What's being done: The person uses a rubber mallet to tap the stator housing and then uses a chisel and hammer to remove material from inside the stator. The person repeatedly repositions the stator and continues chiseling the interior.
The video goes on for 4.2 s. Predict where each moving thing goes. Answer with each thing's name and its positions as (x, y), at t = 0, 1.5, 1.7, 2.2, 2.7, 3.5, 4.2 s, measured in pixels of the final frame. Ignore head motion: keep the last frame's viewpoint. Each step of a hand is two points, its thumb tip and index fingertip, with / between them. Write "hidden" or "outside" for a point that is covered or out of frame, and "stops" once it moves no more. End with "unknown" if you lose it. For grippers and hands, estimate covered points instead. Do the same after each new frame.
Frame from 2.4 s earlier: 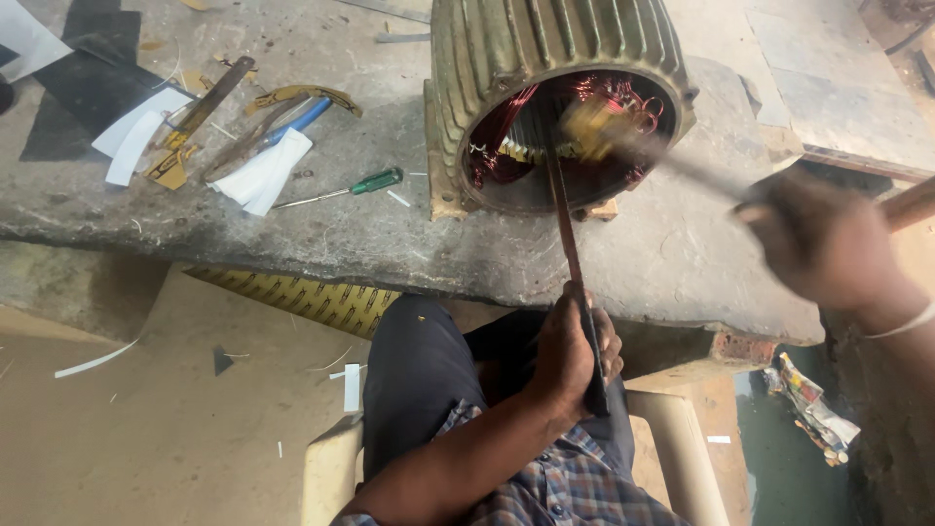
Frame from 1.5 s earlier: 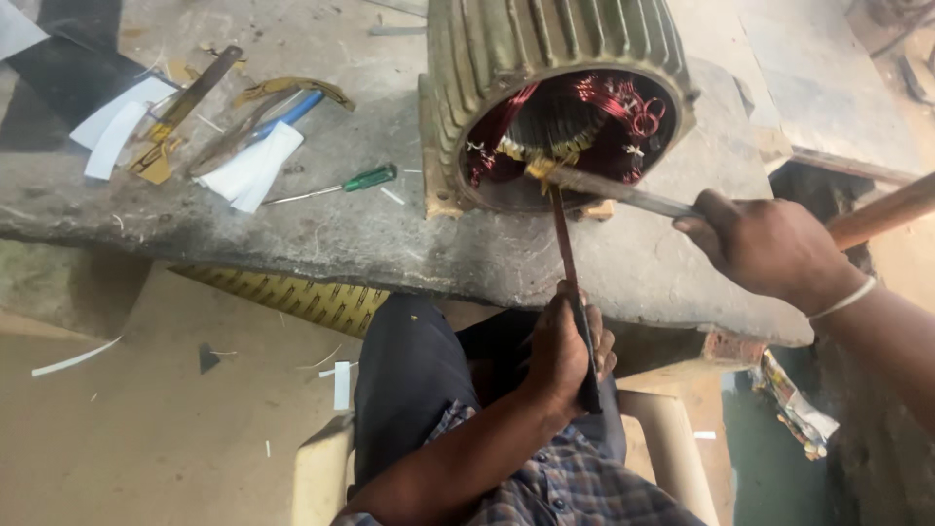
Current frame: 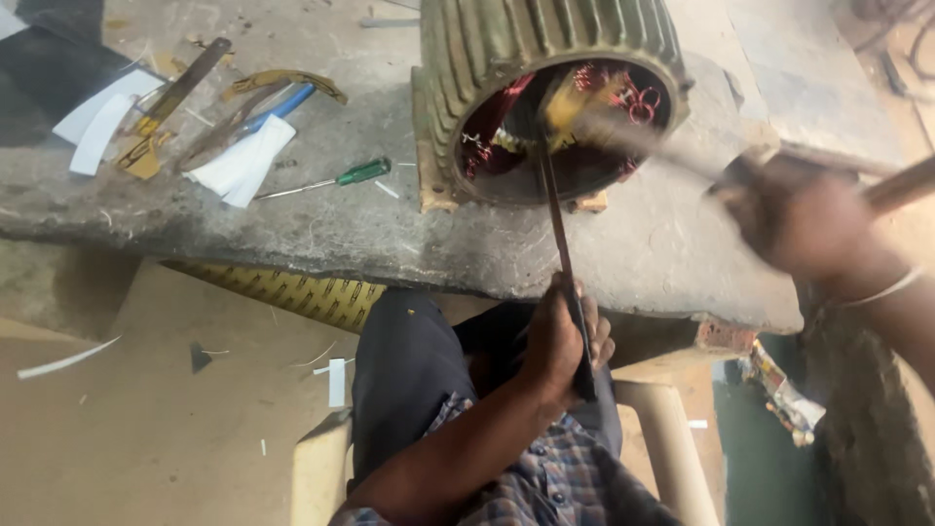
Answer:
long flat chisel with black handle: (564, 263) (503, 277) (499, 275) (503, 278) (502, 279) (536, 282) (584, 266)
metal-handled hammer with yellow-wrapped head: (675, 158) (670, 236) (670, 236) (670, 236) (670, 236) (670, 236) (679, 200)
thin wooden stick: hidden (554, 203) (573, 224) (580, 223) (579, 218) (559, 198) hidden
left hand: (562, 278)/(583, 298) (496, 283)/(513, 305) (487, 280)/(508, 302) (490, 280)/(512, 303) (490, 283)/(513, 304) (528, 285)/(550, 312) (577, 273)/(599, 303)
right hand: (727, 194)/(739, 189) (542, 207)/(544, 162) (584, 292)/(581, 242) (591, 291)/(587, 239) (590, 280)/(585, 236) (563, 190)/(569, 168) (686, 216)/(698, 215)

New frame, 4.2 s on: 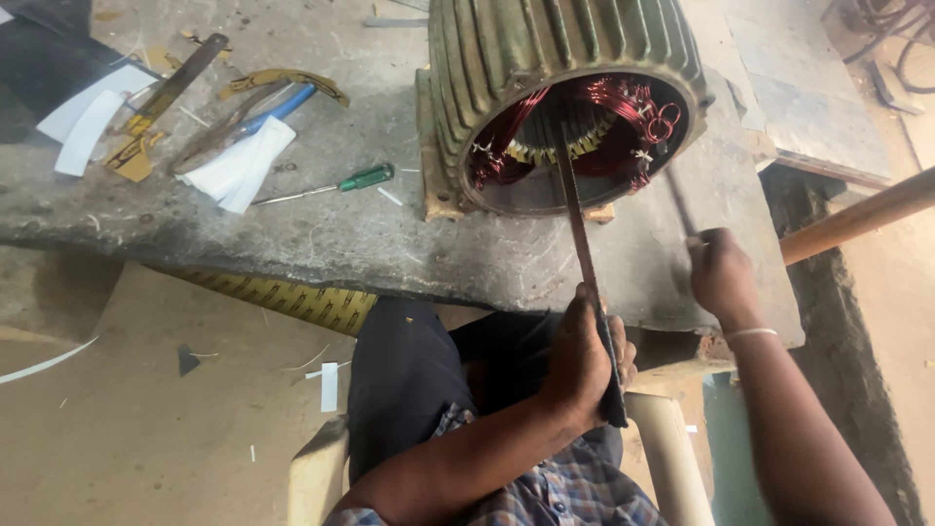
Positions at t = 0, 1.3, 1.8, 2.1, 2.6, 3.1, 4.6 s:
long flat chisel with black handle: (589, 278) (587, 271) (588, 267) (586, 269) (559, 293) (520, 282) (528, 287)
metal-handled hammer with yellow-wrapped head: (684, 212) (660, 202) (661, 207) (875, 105) (765, 211) (650, 227) (657, 248)
thin wooden stick: hidden hidden (567, 211) (567, 211) (567, 211) (567, 211) (595, 237)
left hand: (582, 285)/(604, 316) (578, 277)/(606, 299) (577, 270)/(606, 294) (577, 277)/(606, 300) (548, 287)/(571, 314) (513, 284)/(532, 311) (519, 286)/(542, 315)
right hand: (688, 228)/(701, 226) (692, 220)/(714, 215) (692, 231)/(712, 230) (805, 177)/(806, 184) (749, 250)/(739, 255) (648, 221)/(656, 217) (630, 336)/(622, 283)

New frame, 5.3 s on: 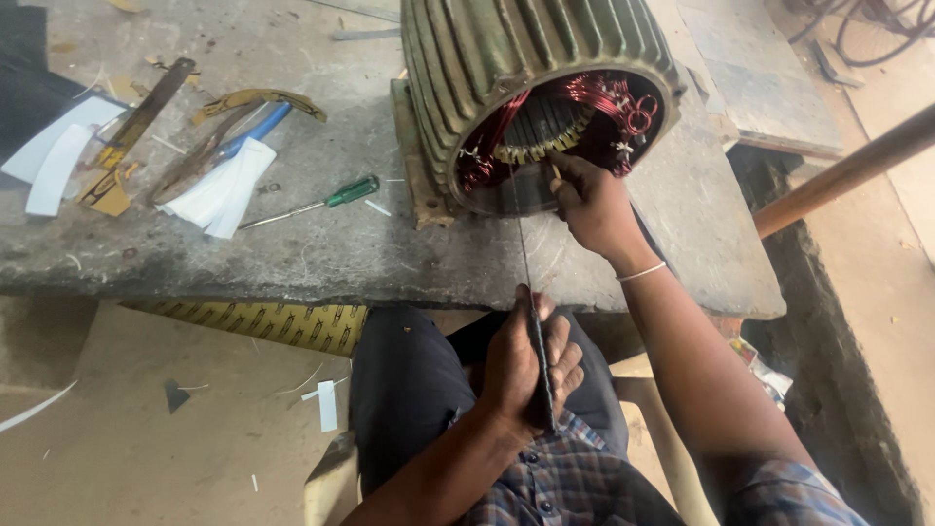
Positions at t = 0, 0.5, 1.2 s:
long flat chisel with black handle: (527, 285) (586, 259) (592, 257)
left hand: (520, 288)/(545, 315) (583, 267)/(605, 296) (583, 262)/(616, 284)
right hand: (554, 184)/(548, 150) (639, 227)/(658, 204) (805, 160)/(801, 155)

